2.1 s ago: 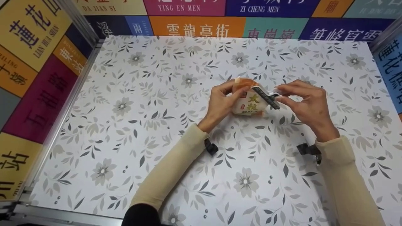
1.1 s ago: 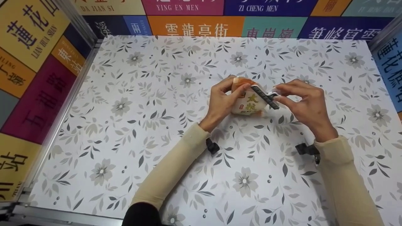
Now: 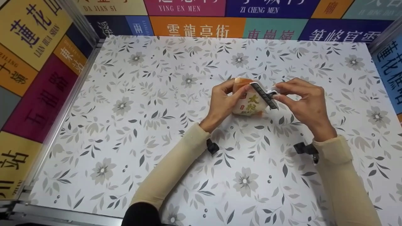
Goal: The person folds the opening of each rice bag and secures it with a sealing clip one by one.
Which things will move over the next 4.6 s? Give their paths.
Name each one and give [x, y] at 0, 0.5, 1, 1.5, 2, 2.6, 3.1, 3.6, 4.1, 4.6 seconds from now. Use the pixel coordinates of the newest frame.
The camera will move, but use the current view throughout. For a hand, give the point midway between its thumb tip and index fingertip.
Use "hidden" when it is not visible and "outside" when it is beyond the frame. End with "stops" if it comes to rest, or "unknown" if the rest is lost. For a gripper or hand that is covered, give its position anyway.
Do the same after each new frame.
left hand: [253, 83] [252, 85] [253, 83] [253, 83] [253, 83] [253, 84] [252, 85] [251, 89] [248, 91] [248, 92]
right hand: [278, 88] [277, 87] [276, 87] [275, 86] [275, 85] [275, 85] stops

